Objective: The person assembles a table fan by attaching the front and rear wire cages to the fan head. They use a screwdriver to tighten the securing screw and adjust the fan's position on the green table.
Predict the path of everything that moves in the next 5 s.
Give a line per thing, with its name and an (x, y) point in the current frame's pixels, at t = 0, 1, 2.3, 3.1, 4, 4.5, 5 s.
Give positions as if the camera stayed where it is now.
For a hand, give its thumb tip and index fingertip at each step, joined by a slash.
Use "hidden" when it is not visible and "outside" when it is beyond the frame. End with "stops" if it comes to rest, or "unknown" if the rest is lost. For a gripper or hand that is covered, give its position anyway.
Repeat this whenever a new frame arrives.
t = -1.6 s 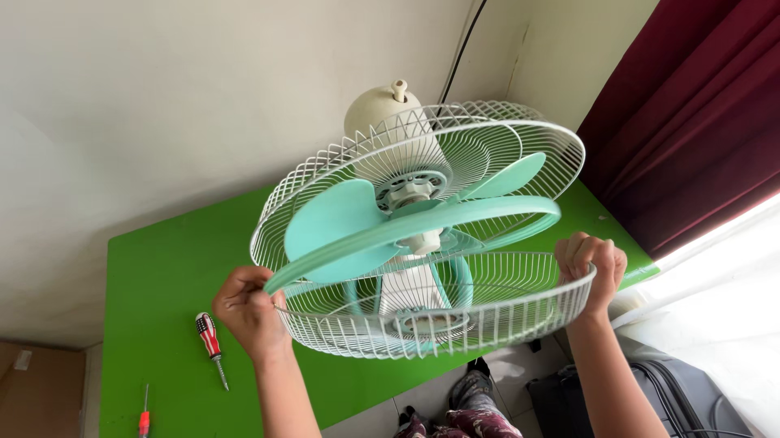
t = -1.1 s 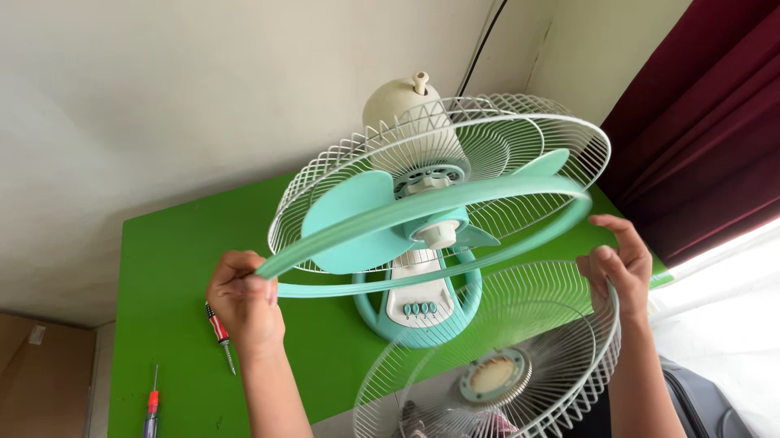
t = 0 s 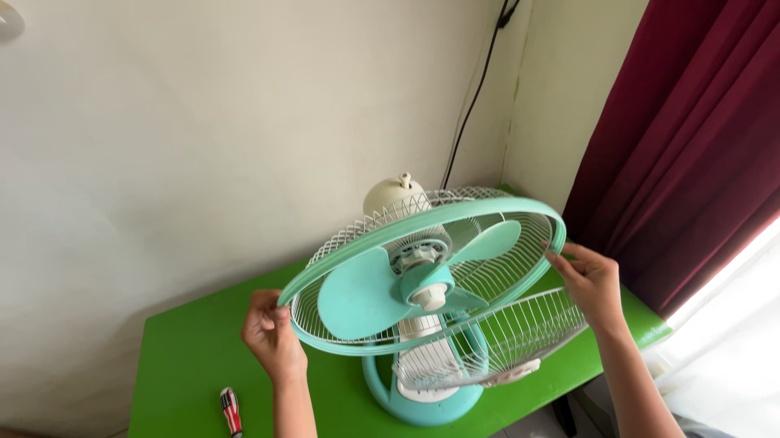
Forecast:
white wire front fan cage: (500, 343) (522, 355) (493, 338) (467, 306) (480, 302) (479, 294) (468, 287)
teal plastic cage rim ring: (422, 276) (439, 261) (431, 253) (431, 253) (450, 251) (455, 255) (456, 260)
left hand: (285, 301)/(284, 297) (317, 343)/(308, 332) (352, 385)/(348, 344) (321, 372)/(317, 334) (345, 372)/(305, 347) (341, 372)/(313, 334) (346, 375)/(313, 335)
right hand: (552, 256)/(548, 245) (555, 248)/(550, 235) (661, 220)/(643, 234) (612, 283)/(617, 218) (597, 254)/(597, 216) (598, 260)/(606, 212) (600, 272)/(602, 221)

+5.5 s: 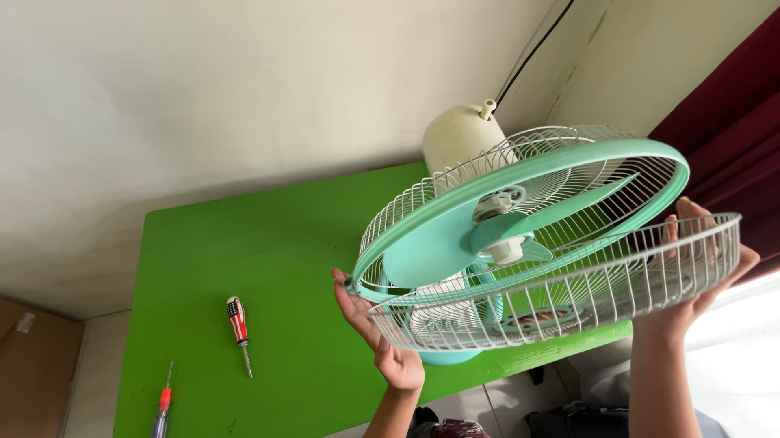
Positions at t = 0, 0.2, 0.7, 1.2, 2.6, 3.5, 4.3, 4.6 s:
white wire front fan cage: (551, 292) (543, 274) (533, 265) (519, 268) (353, 339) (343, 286) stops
teal plastic cage rim ring: (518, 223) (519, 221) (528, 231) (489, 265) (234, 387) (239, 395) (306, 372) (306, 383)
left hand: (385, 339)/(336, 281) (388, 330)/(338, 275) (369, 308)/(357, 270) (371, 302)/(375, 273) outside (275, 424)/(251, 421) (331, 422)/(314, 412) (330, 418)/(327, 413)
right hand: (699, 245)/(713, 238) (685, 254)/(700, 229) (693, 262)/(680, 219) (667, 259)/(645, 230) (381, 383)/(405, 348) (386, 437)/(380, 424) (358, 424)/(363, 405) (364, 412)/(370, 395)

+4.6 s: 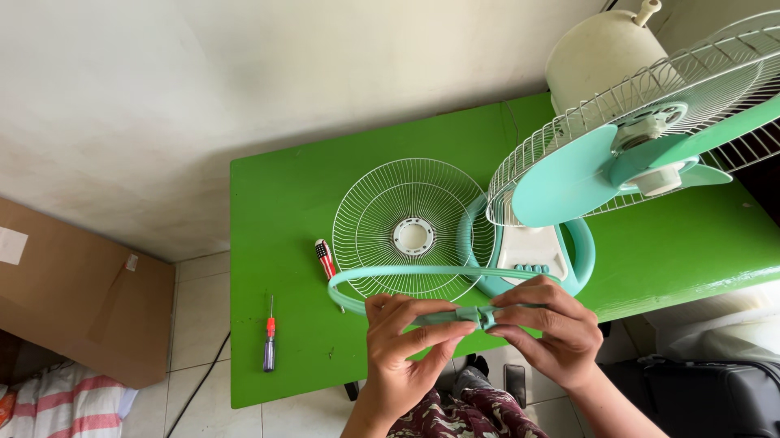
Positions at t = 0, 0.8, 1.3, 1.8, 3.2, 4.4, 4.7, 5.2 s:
white wire front fan cage: (414, 232) (414, 232) (414, 232) (414, 232) (414, 232) (418, 221) (410, 230) (421, 282)
teal plastic cage rim ring: (445, 296) (455, 288) (428, 289) (419, 273) (379, 210) (417, 227) (410, 230) (425, 268)
left hand: (464, 330)/(469, 322) (457, 341)/(450, 306) (452, 322)/(441, 304) (435, 332)/(434, 307) (391, 272)/(394, 257) (410, 303)/(415, 294) (403, 292)/(411, 280) (387, 275)/(390, 265)
right hand: (491, 329)/(500, 312) (491, 326)/(498, 312) (475, 328)/(478, 313) (463, 317)/(465, 302) (408, 261)/(405, 251) (470, 290)/(462, 282) (476, 274)/(467, 256) (510, 258)/(509, 240)

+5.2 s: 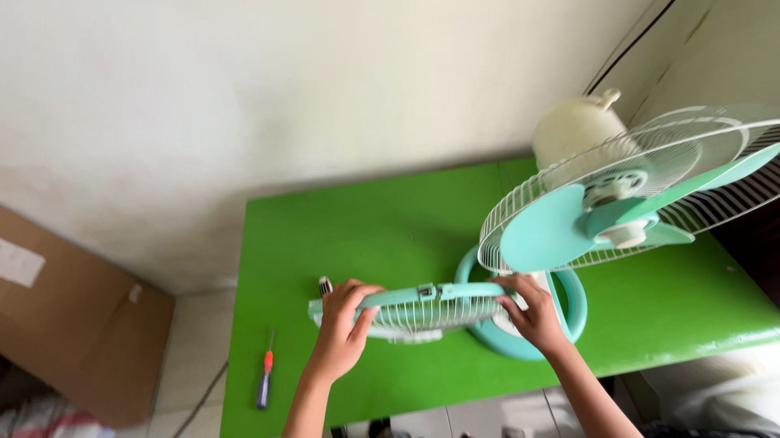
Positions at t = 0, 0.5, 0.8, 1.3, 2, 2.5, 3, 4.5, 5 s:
white wire front fan cage: (412, 316) (445, 331) (468, 313) (526, 309) (578, 250) (554, 241) (538, 235) stops
teal plastic cage rim ring: (414, 302) (451, 300) (477, 284) (538, 283) (584, 226) (557, 218) (543, 213) stops
left hand: (377, 305)/(380, 296) (380, 306)/(375, 303) (351, 298)/(352, 291) (384, 287)/(397, 273) (434, 274)/(420, 244) (423, 270)/(413, 246) (413, 278)/(402, 260) (403, 265)/(407, 260) (401, 265)/(398, 244)
right hand: (496, 298)/(495, 280) (539, 306)/(534, 294) (620, 302)/(598, 302) (731, 316)/(714, 304) outside (750, 170)/(741, 166) (717, 160)/(743, 145) (709, 197)/(682, 182) (716, 207)/(689, 198)

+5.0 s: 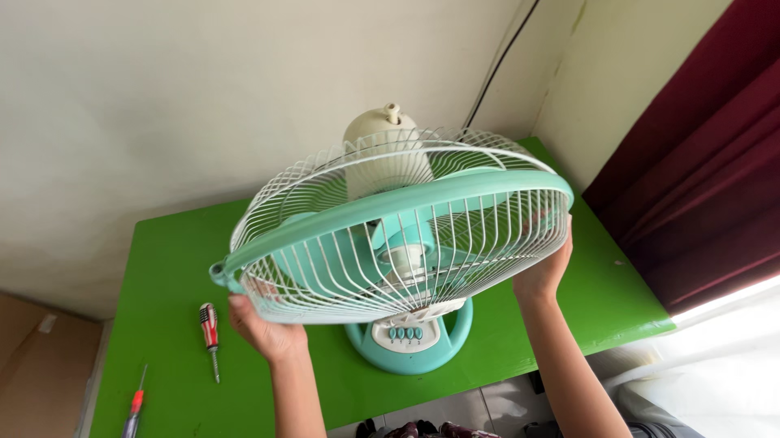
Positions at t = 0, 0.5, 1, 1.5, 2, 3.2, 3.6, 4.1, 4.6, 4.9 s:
white wire front fan cage: (402, 255) (417, 256) (435, 279) (433, 257) (386, 261) (417, 275) (428, 309) (433, 309) (434, 350) (339, 383)
teal plastic cage rim ring: (394, 237) (411, 231) (401, 220) (399, 229) (380, 241) (390, 243) (395, 256) (394, 230) (418, 236) (419, 216)
left hand: (236, 301)/(248, 275) (241, 301)/(259, 279) (240, 305)/(265, 328) (232, 306)/(266, 284) (191, 354)/(235, 313) (271, 311)/(259, 293) (271, 305)/(255, 285) (273, 306)/(264, 287) (254, 366)/(269, 368) (168, 382)/(185, 398)
right hand: (567, 218)/(544, 210) (587, 240)/(567, 221) (564, 235)/(559, 225) (581, 239)/(562, 234) (591, 238)/(555, 243) (563, 216)/(553, 208) (563, 224)/(553, 219) (564, 215)/(546, 215) (573, 222)/(553, 219) (574, 208)/(560, 203)

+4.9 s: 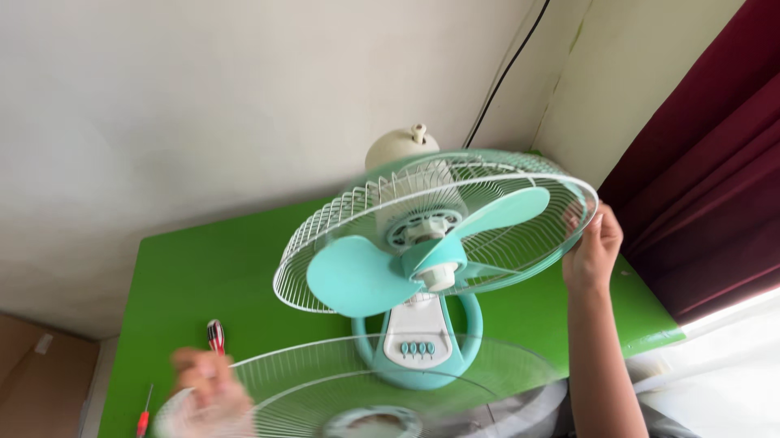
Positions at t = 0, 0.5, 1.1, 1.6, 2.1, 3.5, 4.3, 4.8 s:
white wire front fan cage: (366, 395) (294, 376) (320, 308) (292, 316) stops
teal plastic cage rim ring: (439, 225) (495, 184) (499, 179) (427, 236) (401, 269) (452, 237) (466, 233) (466, 233)
left hand: (198, 396)/(214, 411) (209, 427)/(216, 422) (370, 362)/(343, 374) (287, 311)/(285, 273) (268, 324)/(274, 302) (338, 309)/(311, 294) (339, 335)/(311, 312) (332, 397)/(323, 359)
right hand: (598, 216)/(583, 212) (664, 197)/(643, 198) (666, 195)/(645, 196) (628, 215)/(599, 211) (593, 233)/(573, 217) (518, 266)/(517, 257) (540, 279)/(530, 279) (386, 382)/(380, 357)

